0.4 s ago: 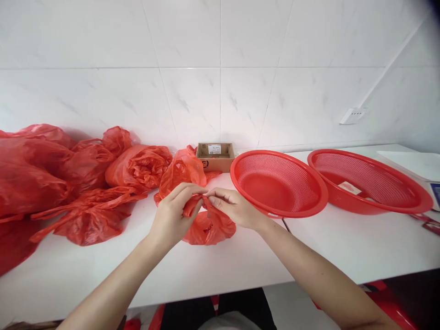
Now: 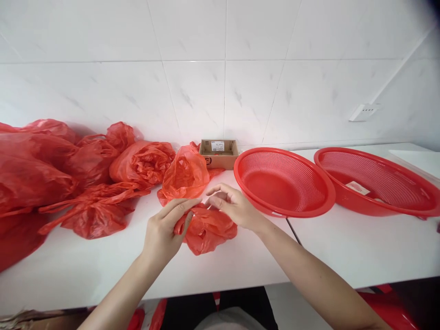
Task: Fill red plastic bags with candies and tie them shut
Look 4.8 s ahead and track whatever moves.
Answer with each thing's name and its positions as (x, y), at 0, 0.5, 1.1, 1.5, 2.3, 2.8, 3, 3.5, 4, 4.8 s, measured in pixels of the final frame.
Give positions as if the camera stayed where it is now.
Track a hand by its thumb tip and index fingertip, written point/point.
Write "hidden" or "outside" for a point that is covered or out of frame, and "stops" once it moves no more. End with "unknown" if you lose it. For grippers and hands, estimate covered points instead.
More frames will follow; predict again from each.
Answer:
small red plastic bag of candies: (206, 229) (198, 230) (198, 234) (201, 231) (200, 230) (202, 229) (202, 227) (206, 224) (208, 225) (209, 234)
left hand: (189, 212)/(199, 202) (165, 223)/(174, 225) (175, 213)/(180, 219) (185, 212)/(185, 216) (173, 246)/(174, 258) (173, 234)/(178, 235) (196, 230)/(184, 224) (187, 228)/(185, 220) (191, 228)/(187, 225) (190, 233)/(183, 236)
right hand: (210, 199)/(207, 198) (234, 179)/(232, 189) (213, 198)/(211, 202) (219, 196)/(218, 199) (221, 189)/(217, 189) (224, 192)/(221, 185) (214, 211)/(214, 204) (221, 209)/(219, 210) (219, 209)/(218, 211) (220, 208)/(212, 199)

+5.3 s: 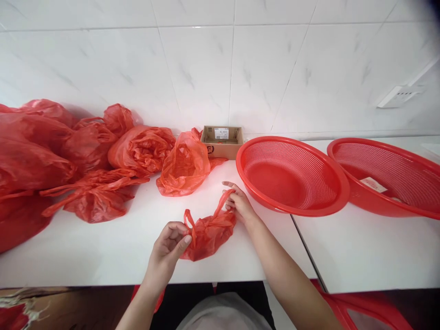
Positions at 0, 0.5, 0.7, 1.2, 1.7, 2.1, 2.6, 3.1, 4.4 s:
small red plastic bag of candies: (208, 235) (210, 241) (207, 247) (204, 239) (196, 232) (194, 229) (195, 227) (204, 229) (205, 233)
left hand: (190, 234)/(185, 233) (184, 267)/(186, 290) (173, 274)/(179, 290) (149, 230)/(154, 227) (132, 230)/(133, 227) (130, 229)/(132, 225) (157, 230)/(148, 215) (198, 226)/(199, 223) (183, 230)/(183, 236)
right hand: (225, 193)/(224, 185) (226, 191)/(221, 187) (225, 192)/(221, 188) (228, 198)/(223, 188) (229, 196)/(223, 191) (232, 198)/(233, 194) (229, 192)/(224, 181) (218, 193)/(217, 204) (219, 212)/(213, 194)

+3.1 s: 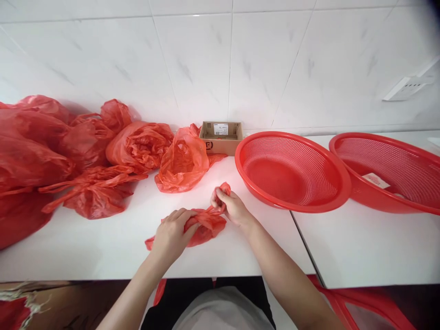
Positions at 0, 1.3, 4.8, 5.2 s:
small red plastic bag of candies: (201, 225) (203, 230) outside outside
left hand: (196, 223)/(197, 220) (181, 226)/(181, 233) (41, 327)/(42, 320) outside/(41, 324)
right hand: (215, 189)/(215, 200) (217, 208)/(212, 191) outside/(8, 302) outside/(9, 301)

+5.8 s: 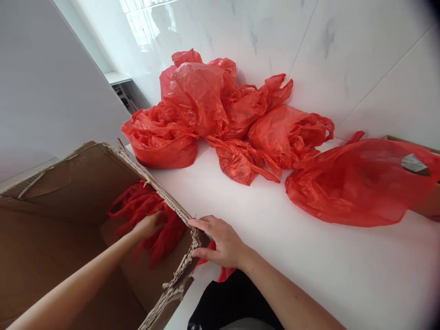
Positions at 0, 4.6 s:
knotted red plastic bag of candies: (239, 161) (173, 237)

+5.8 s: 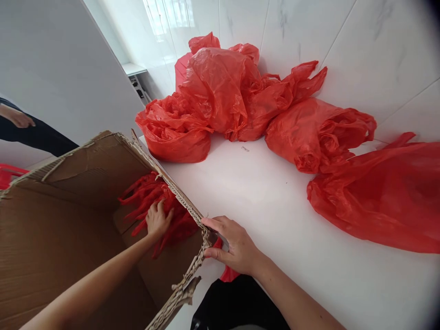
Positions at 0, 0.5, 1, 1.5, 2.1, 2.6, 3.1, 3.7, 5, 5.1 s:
knotted red plastic bag of candies: (173, 227) (173, 232) (174, 242) hidden hidden hidden hidden hidden hidden hidden
large cardboard box: (102, 237) (92, 238) hidden hidden hidden hidden hidden hidden hidden hidden
loose bundle of red plastic bags: (382, 196) (382, 196) (382, 196) (382, 196) (382, 196) (382, 196) (382, 196) (390, 200) (410, 195) (439, 191)
right hand: (204, 256)/(201, 221) (204, 255)/(200, 221) (206, 256)/(202, 221) (334, 324)/(312, 299) unknown

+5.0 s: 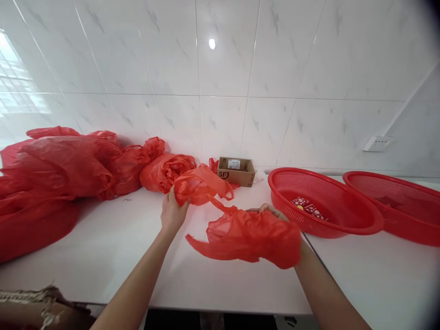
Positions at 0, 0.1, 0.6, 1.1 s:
loose bundle of red plastic bags: (199, 184) (200, 179) (210, 178) (210, 178)
empty red plastic bag: hidden (247, 235) (236, 225) (226, 214)
left hand: (188, 201)/(176, 188) (198, 196)/(178, 181) (220, 210)/(222, 216) (219, 208)/(221, 214)

